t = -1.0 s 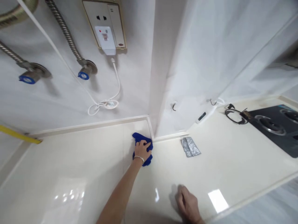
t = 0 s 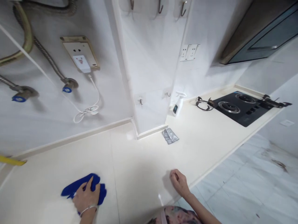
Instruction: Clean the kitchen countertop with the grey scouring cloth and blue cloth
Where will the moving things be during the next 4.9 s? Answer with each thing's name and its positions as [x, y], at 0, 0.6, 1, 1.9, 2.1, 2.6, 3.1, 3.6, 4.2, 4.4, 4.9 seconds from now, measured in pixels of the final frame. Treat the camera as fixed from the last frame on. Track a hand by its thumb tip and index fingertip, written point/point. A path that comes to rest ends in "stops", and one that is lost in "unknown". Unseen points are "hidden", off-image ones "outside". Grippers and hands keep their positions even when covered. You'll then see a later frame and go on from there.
blue cloth: [85, 190] [172, 170] [170, 169] [164, 146] [176, 141] [148, 148] [167, 135] [151, 137] [137, 143] [139, 141] [174, 140]
grey scouring cloth: [170, 136] [170, 136] [170, 136] [172, 132] [183, 125] stops
left hand: [95, 182]/[92, 178] [177, 184]/[181, 169] [143, 161]/[144, 153] [133, 164]/[127, 155] stops
right hand: [172, 174]/[171, 178] [183, 172]/[183, 165] [166, 175]/[168, 160] [163, 146]/[162, 141] [173, 141]/[175, 137] [143, 150]/[144, 142] [168, 132]/[170, 129] [149, 137]/[150, 131] [132, 146]/[129, 140] [135, 142]/[133, 135] [175, 140]/[174, 133]

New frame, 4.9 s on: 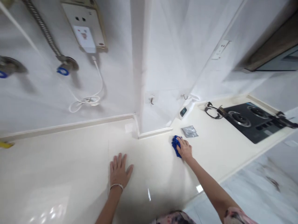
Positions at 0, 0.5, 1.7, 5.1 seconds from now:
blue cloth: [177, 146] [187, 156] [171, 159] [227, 165]
right hand: [179, 146]/[178, 139] [183, 159]/[185, 150] [169, 169]/[169, 157] [228, 167]/[228, 162]

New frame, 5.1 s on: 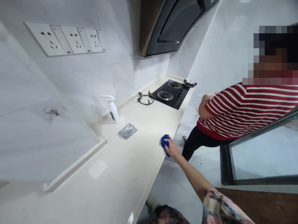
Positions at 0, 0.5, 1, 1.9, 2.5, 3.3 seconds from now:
blue cloth: [165, 144] [176, 126] [176, 131] outside outside outside
right hand: [166, 145]/[165, 140] [175, 126]/[176, 123] [174, 131]/[176, 127] outside outside outside

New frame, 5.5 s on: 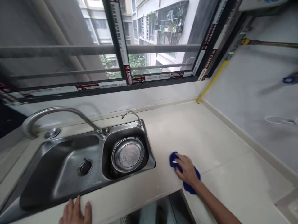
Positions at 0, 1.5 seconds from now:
blue cloth: [183, 170] outside
right hand: [178, 167]/[174, 161] outside

